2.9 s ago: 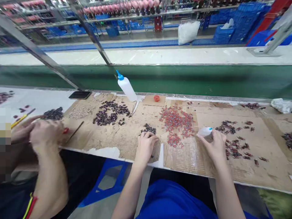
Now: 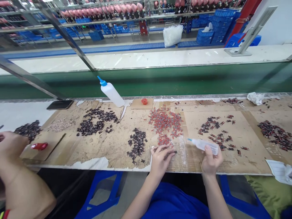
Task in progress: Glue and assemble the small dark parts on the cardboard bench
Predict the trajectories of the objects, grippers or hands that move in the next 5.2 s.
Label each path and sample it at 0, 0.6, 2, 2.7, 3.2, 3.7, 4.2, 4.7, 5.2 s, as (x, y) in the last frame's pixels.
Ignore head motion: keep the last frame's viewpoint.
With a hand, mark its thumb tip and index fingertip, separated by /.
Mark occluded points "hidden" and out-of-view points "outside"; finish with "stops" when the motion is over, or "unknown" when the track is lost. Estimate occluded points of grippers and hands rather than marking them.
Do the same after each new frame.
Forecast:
small glue bottle with blue nozzle: (204, 145) (192, 133) (191, 133) (191, 133) (191, 133) (191, 133) (191, 134) (206, 135) (217, 142)
small dark plastic part: (175, 152) (175, 151) (179, 154) (180, 154) (182, 155) hidden hidden hidden hidden
left hand: (172, 152)/(174, 152) (170, 148)/(172, 148) (175, 154)/(178, 153) (179, 156)/(180, 156) (180, 157)/(181, 157) (145, 155)/(154, 153) (141, 149)/(144, 151) (141, 148)/(145, 148) (143, 150)/(147, 150)
right hand: (205, 144)/(206, 144) (187, 138)/(203, 134) (179, 154)/(180, 155) (183, 157)/(181, 159) (183, 158)/(182, 153) (206, 140)/(211, 134) (187, 136)/(192, 133) (200, 140)/(206, 138) (221, 142)/(215, 139)

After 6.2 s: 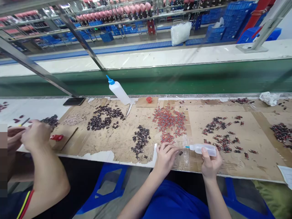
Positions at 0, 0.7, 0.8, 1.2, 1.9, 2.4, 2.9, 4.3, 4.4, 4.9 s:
small glue bottle with blue nozzle: (203, 149) (202, 150) (201, 151) (199, 151) (199, 151) (203, 150) (200, 142) (182, 158) stops
small dark plastic part: (181, 153) (180, 150) (181, 150) (181, 151) (181, 151) (180, 150) (171, 149) (170, 139) stops
left hand: (177, 151)/(180, 151) (177, 150)/(180, 148) (178, 152)/(181, 147) (178, 151)/(180, 149) (177, 151)/(180, 151) (177, 151)/(180, 151) (169, 150)/(169, 148) (168, 143)/(168, 139) stops
right hand: (202, 147)/(203, 147) (201, 148)/(202, 147) (199, 148)/(200, 148) (196, 148)/(198, 150) (196, 148)/(199, 151) (202, 147)/(204, 149) (192, 143)/(210, 140) (171, 140)/(169, 140) stops

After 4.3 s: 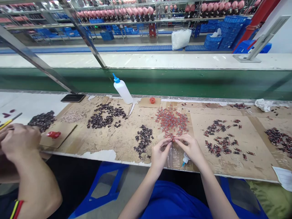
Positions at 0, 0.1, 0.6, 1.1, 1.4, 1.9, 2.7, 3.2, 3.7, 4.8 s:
small glue bottle with blue nozzle: (186, 158) (186, 158) (186, 158) (186, 158) (186, 158) (186, 158) (187, 149) (210, 152) (203, 150) (200, 149)
small dark plastic part: (173, 140) (173, 140) (173, 139) (176, 138) (177, 139) (195, 145) hidden hidden hidden hidden
small red plastic part: (173, 138) (173, 138) (173, 138) (176, 138) (177, 138) (195, 144) hidden hidden hidden hidden
left hand: (171, 143)/(171, 140) (172, 143)/(172, 140) (173, 142)/(172, 139) (176, 142)/(173, 136) (178, 142)/(174, 137) (192, 150)/(183, 133) (151, 136)/(154, 137) (180, 151)/(183, 148) (179, 151)/(181, 144) (180, 151)/(181, 145)
right hand: (175, 140)/(172, 141) (174, 140)/(172, 141) (175, 141)/(173, 141) (177, 139)/(175, 139) (179, 140)/(176, 140) (201, 146)/(197, 143) (191, 152)/(189, 146) (215, 148)/(208, 147) (203, 146)/(203, 148) (201, 147)/(201, 148)

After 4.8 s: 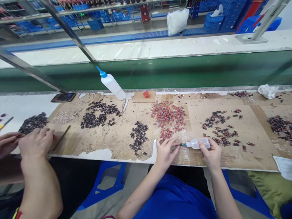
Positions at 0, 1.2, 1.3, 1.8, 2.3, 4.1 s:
small glue bottle with blue nozzle: (198, 144) (200, 132) stops
left hand: (177, 146)/(178, 140) (183, 128)/(186, 130) (183, 128)/(186, 130) (182, 144)/(184, 143) (178, 144)/(181, 144) (146, 151)/(152, 150)
right hand: (198, 141)/(199, 142) (196, 138)/(215, 130) (200, 140)/(216, 135) (188, 147)/(185, 146) (187, 146)/(185, 146) (218, 141)/(220, 135)

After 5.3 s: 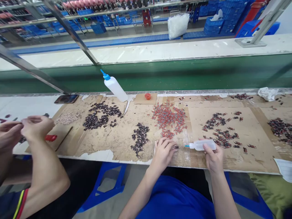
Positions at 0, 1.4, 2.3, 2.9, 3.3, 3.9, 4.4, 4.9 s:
small glue bottle with blue nozzle: (203, 145) (193, 145) (198, 135) stops
small dark plastic part: (176, 147) (177, 147) (178, 147) (178, 146) (181, 147) (181, 150) stops
small red plastic part: hidden hidden hidden (177, 145) (177, 147) (180, 149) stops
left hand: (175, 149)/(177, 145) (175, 148)/(175, 143) (167, 144)/(170, 142) (173, 147)/(178, 140) (175, 148)/(177, 140) (178, 149)/(173, 137) (182, 154)/(174, 140) (182, 154)/(175, 143)
right hand: (202, 142)/(200, 142) (192, 143)/(191, 144) (191, 136)/(203, 134) (178, 150)/(179, 146) (182, 149)/(182, 147) (182, 151)/(181, 150) (185, 154)/(184, 154) (185, 154)/(181, 153)

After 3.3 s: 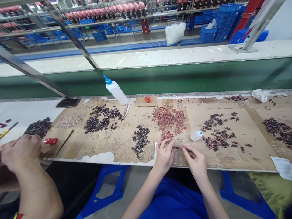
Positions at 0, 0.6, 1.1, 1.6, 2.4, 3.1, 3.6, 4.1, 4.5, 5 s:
small glue bottle with blue nozzle: (197, 136) (197, 136) (197, 136) (197, 136) (197, 136) (197, 136) (195, 137) (203, 144) (195, 145) (194, 144)
small red plastic part: (177, 147) (180, 149) (182, 151) (181, 150) (181, 149) hidden hidden hidden hidden hidden
left hand: (174, 149)/(176, 140) (177, 149)/(172, 138) (181, 153)/(174, 141) (181, 153)/(174, 143) (183, 153)/(174, 144) (148, 141)/(153, 141) (165, 147)/(169, 148) (175, 149)/(177, 146) stops
right hand: (182, 149)/(181, 147) (182, 150)/(181, 150) (184, 153)/(183, 154) (184, 153)/(181, 152) (182, 153)/(181, 147) (215, 144)/(220, 140) (191, 140)/(195, 136) (203, 145)/(202, 142) (194, 143)/(194, 146) (192, 143)/(193, 147)

